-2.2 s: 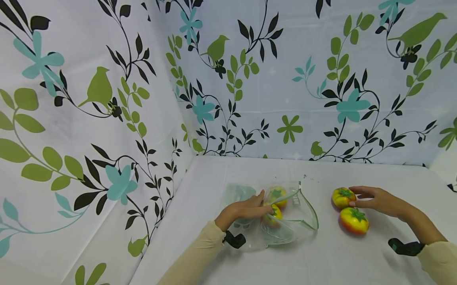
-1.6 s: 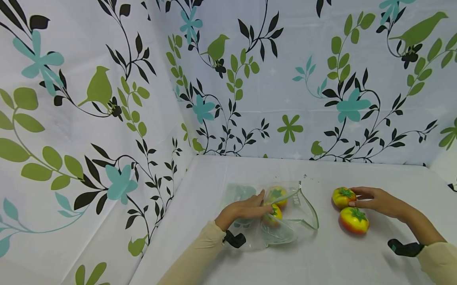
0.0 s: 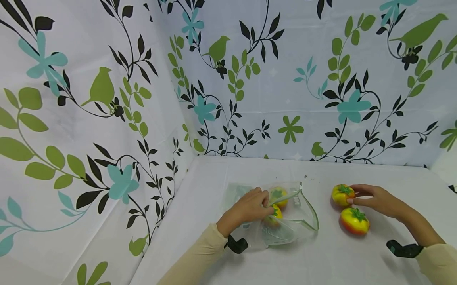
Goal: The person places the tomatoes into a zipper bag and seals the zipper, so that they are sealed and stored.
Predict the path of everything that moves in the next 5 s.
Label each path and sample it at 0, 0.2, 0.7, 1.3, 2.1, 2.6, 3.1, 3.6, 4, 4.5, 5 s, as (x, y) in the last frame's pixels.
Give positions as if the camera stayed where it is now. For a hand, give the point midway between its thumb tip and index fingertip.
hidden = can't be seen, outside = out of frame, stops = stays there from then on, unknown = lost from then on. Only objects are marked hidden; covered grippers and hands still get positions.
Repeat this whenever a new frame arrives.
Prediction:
yellow-red tomato: (343, 196) (342, 194) (332, 194) (321, 204) (305, 210) (296, 212) (295, 213) (291, 212) (285, 211) hidden hidden
yellow-red tomato: (273, 215) (273, 215) (273, 215) (273, 215) (273, 215) (273, 215) (273, 215) (273, 215) (267, 219) (253, 225) (251, 226)
left hand: (263, 208) (263, 209) (265, 207) (267, 205) (271, 204) stops
right hand: (344, 193) (343, 192) (333, 193) (321, 201) (306, 208) (298, 212) (297, 213) (298, 217) (289, 216) (278, 212) (283, 210)

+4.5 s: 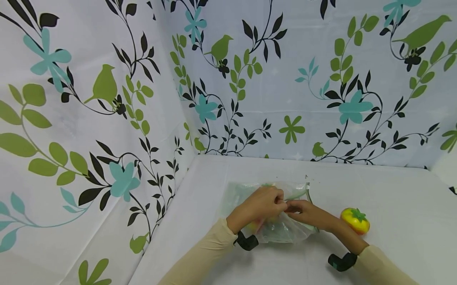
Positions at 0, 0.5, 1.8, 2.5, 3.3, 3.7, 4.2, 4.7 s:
yellow-red tomato: (355, 221) (355, 221) (355, 221) (356, 222) (355, 221) (352, 220) (343, 214) (328, 211)
right hand: (279, 212) (284, 210) (358, 214) (358, 219) (355, 219) (351, 219) (342, 213) (325, 209)

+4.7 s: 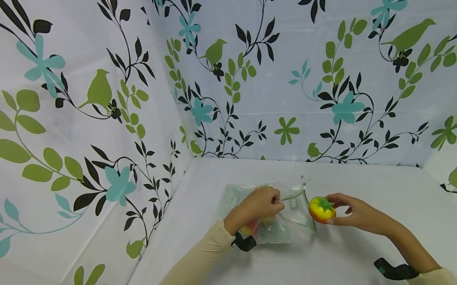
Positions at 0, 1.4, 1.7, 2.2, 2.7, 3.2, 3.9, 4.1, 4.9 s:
yellow-red tomato: (322, 210) (289, 212) (287, 211) (284, 211) hidden hidden hidden (271, 211) (272, 207)
left hand: (272, 205) (272, 206) (272, 206) (273, 206) (275, 207) (276, 208) (278, 207) (281, 201) (291, 184)
right hand: (320, 209) (286, 215) (285, 213) (285, 217) (277, 213) (283, 215) (321, 236) (317, 248) (295, 257)

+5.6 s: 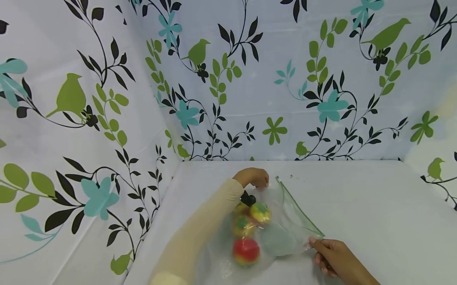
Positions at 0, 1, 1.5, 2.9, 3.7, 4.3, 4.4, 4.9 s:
clear zipper bag with green seal: (258, 228) (257, 243) (256, 244) (255, 242) stops
yellow-red tomato: (243, 226) (254, 258) stops
yellow-red tomato: (260, 214) (252, 230) stops
yellow-red tomato: (241, 207) (228, 243) stops
yellow-red tomato: (246, 251) (276, 273) (276, 272) (277, 268) stops
left hand: (260, 186) (224, 208) (224, 199) (220, 198) (218, 194) stops
right hand: (303, 245) (299, 218) (292, 211) (287, 205) (258, 201) (230, 195) (227, 194) (218, 195)

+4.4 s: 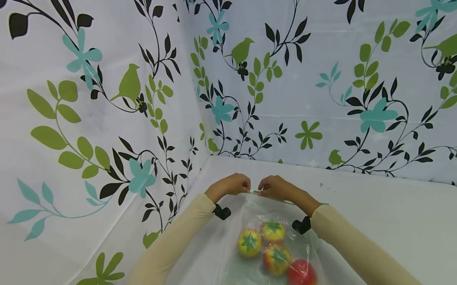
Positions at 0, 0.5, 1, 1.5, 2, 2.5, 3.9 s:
right hand: (254, 193) (246, 192) (247, 191) (254, 193) (265, 195) (280, 197) (316, 203)

